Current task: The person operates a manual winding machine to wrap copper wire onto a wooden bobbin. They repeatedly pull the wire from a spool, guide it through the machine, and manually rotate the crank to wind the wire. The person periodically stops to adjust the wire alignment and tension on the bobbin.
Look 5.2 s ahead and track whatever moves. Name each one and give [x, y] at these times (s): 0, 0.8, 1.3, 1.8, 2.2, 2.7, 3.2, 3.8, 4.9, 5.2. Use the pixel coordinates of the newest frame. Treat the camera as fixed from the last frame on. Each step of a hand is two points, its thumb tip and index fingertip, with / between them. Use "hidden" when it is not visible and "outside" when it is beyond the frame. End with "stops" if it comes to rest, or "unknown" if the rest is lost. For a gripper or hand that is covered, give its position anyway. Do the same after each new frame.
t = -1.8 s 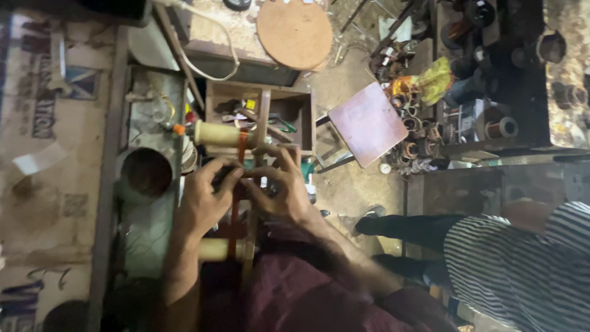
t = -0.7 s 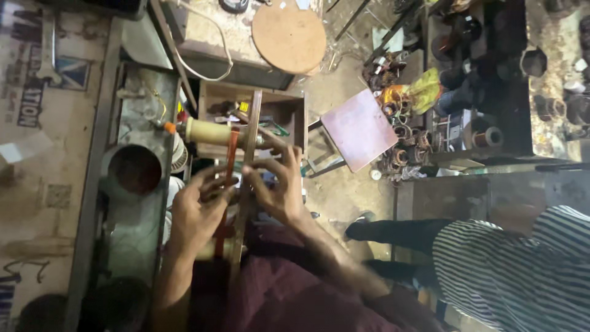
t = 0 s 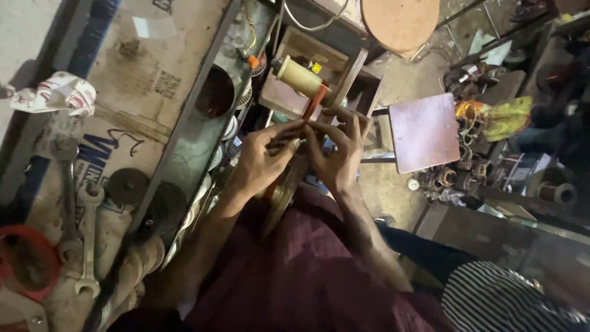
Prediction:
wooden winding arm with two cream bobbins and copper coil: [302, 138] [303, 143] [303, 137] [305, 130] [322, 114] [315, 122] [303, 139] [304, 127] [302, 140] [308, 134]
dark crank handle of the blue winding machine: hidden hidden hidden [340, 193] [348, 184] [351, 186] [367, 202] [390, 149] [361, 202] [388, 149]
left hand: [297, 144]/[302, 122] [247, 189]/[247, 183] [259, 192]/[261, 187] [254, 209]/[259, 199] [226, 229]/[229, 232] [228, 232]/[233, 225] [237, 215]/[240, 213] [240, 216]/[238, 208] [237, 214]/[237, 220] [239, 210]/[239, 220]
right hand: [308, 130]/[311, 121] [334, 121]/[339, 104] [339, 128]/[347, 116] [328, 199]/[349, 180] [331, 190]/[359, 180] [339, 198]/[357, 179] [374, 197]/[374, 189] [397, 140]/[399, 136] [362, 199]/[365, 198] [390, 143]/[395, 147]

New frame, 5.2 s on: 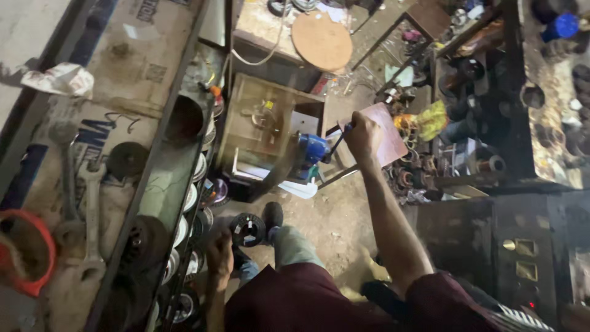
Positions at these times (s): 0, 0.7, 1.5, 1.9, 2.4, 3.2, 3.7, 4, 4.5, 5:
wooden winding arm with two cream bobbins and copper coil: [278, 134] [276, 124] [276, 126] [275, 125] [274, 123] [276, 121] [277, 126] [275, 126] [280, 120] [275, 123]
dark crank handle of the blue winding machine: [348, 129] [339, 182] [329, 188] [343, 127] [340, 180] [339, 178] [327, 160] [342, 178] [322, 167] [346, 127]
left hand: [227, 232]/[228, 244] [231, 231]/[234, 239] [228, 235]/[235, 238] [226, 239]/[231, 250] [228, 231]/[235, 232] [228, 227]/[231, 237] [225, 233]/[228, 245] [228, 226]/[232, 241] [225, 235]/[227, 248] [225, 234]/[228, 248]
right hand: [348, 123]/[353, 125] [337, 180]/[339, 181] [330, 191]/[329, 187] [342, 127]/[344, 124] [340, 179]/[339, 176] [341, 178]/[342, 177] [320, 169]/[322, 166] [345, 172]/[346, 174] [318, 176]/[318, 172] [349, 125]/[352, 125]

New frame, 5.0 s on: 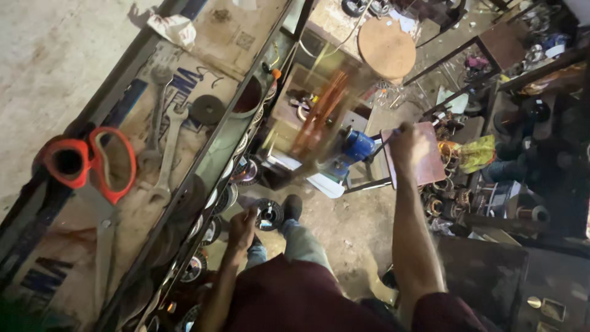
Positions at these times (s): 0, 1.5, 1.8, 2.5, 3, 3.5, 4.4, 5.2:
wooden winding arm with two cream bobbins and copper coil: [324, 115] [328, 114] [322, 115] [327, 113] [325, 119] [316, 127] [318, 118] [320, 121]
dark crank handle of the blue winding machine: [395, 135] [400, 142] [363, 163] [382, 142] [378, 183] [366, 158] [363, 163] [382, 142]
left hand: [255, 208]/[253, 223] [258, 210]/[258, 221] [251, 215]/[250, 228] [257, 207]/[259, 219] [263, 204]/[264, 212] [256, 211]/[254, 225] [257, 209]/[256, 215] [258, 207]/[256, 221]
right hand: [398, 133]/[401, 134] [406, 139]/[409, 140] [359, 165]/[359, 163] [376, 157]/[387, 133] [381, 180]/[381, 185] [365, 159]/[365, 157] [361, 161]/[361, 160] [378, 142]/[381, 139]

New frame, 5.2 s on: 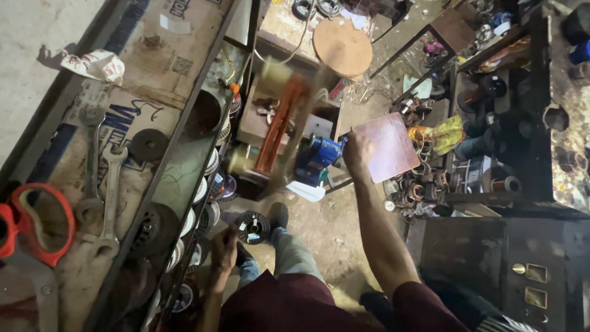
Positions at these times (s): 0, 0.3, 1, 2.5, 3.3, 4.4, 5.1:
wooden winding arm with two cream bobbins and copper coil: [286, 129] [284, 128] [287, 131] [281, 133] [287, 122] [287, 122] [293, 109]
dark crank handle of the blue winding machine: [348, 140] [331, 176] [359, 134] [327, 178] [331, 174] [342, 171] hidden
left hand: [235, 226]/[236, 241] [237, 226]/[238, 238] [237, 225]/[234, 240] [246, 171]/[248, 175] [216, 107]/[211, 105] [189, 104]/[180, 103] [287, 105]/[287, 109]
right hand: [345, 141]/[347, 138] [326, 182]/[329, 181] [357, 132]/[358, 132] [316, 184]/[324, 180] [323, 178]/[328, 170] [329, 176]/[335, 158] [309, 123]/[311, 111]

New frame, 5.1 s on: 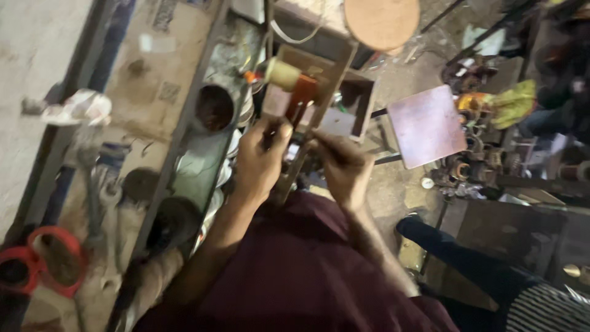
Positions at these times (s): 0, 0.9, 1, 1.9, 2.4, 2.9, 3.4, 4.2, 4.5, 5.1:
left hand: [288, 128]/[289, 130] [255, 110]/[257, 105] [268, 119]/[273, 108] [286, 130]/[293, 125] [275, 120]/[280, 118] [288, 126]/[284, 114] [274, 122]/[274, 117] [280, 131]/[282, 121] [278, 123]/[280, 114] [290, 137]/[290, 126]
right hand: [314, 147]/[316, 133] [328, 161]/[329, 156] [330, 158]/[331, 152] [291, 137]/[294, 133] [296, 134]/[299, 128] [294, 129]/[294, 111] [295, 134]/[296, 112] [292, 131]/[291, 109] [289, 137]/[299, 111] [308, 130]/[313, 116]

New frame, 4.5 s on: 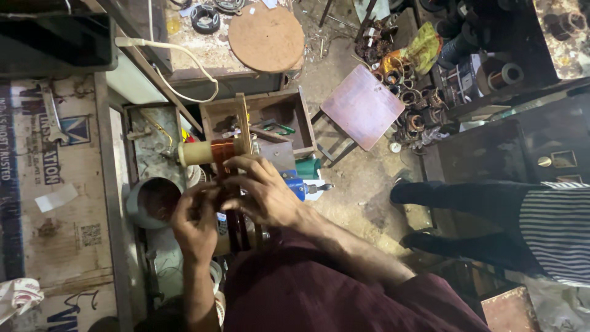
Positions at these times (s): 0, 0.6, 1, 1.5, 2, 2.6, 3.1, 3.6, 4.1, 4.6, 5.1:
wooden winding arm with two cream bobbins and copper coil: [236, 194] [238, 196] [241, 187] [243, 191] [240, 195] [246, 156] [258, 163] [246, 169] [244, 167] [246, 168] [236, 184]
dark crank handle of the blue winding machine: [324, 187] [324, 187] [324, 187] [324, 187] [324, 187] [303, 184] [314, 184] [311, 190] [311, 198] [308, 203] [310, 221]
left hand: [216, 194]/[213, 185] [234, 200]/[228, 191] [209, 226]/[200, 220] [215, 236]/[206, 237] [228, 253]/[231, 251] [221, 308]/[229, 305] [243, 314]/[249, 311] [239, 308]/[247, 315] [239, 296]/[248, 302] [242, 289]/[252, 294] [236, 292]/[245, 297]
right hand: [228, 206]/[225, 180] [244, 189]/[239, 177] [256, 164]/[258, 134] [256, 161]/[254, 129] [300, 156]/[293, 147] [299, 194]/[313, 171] [305, 198]/[314, 174] [308, 201]/[317, 181] [310, 214]/[316, 197] [308, 209]/[310, 199] [308, 204]/[316, 216]

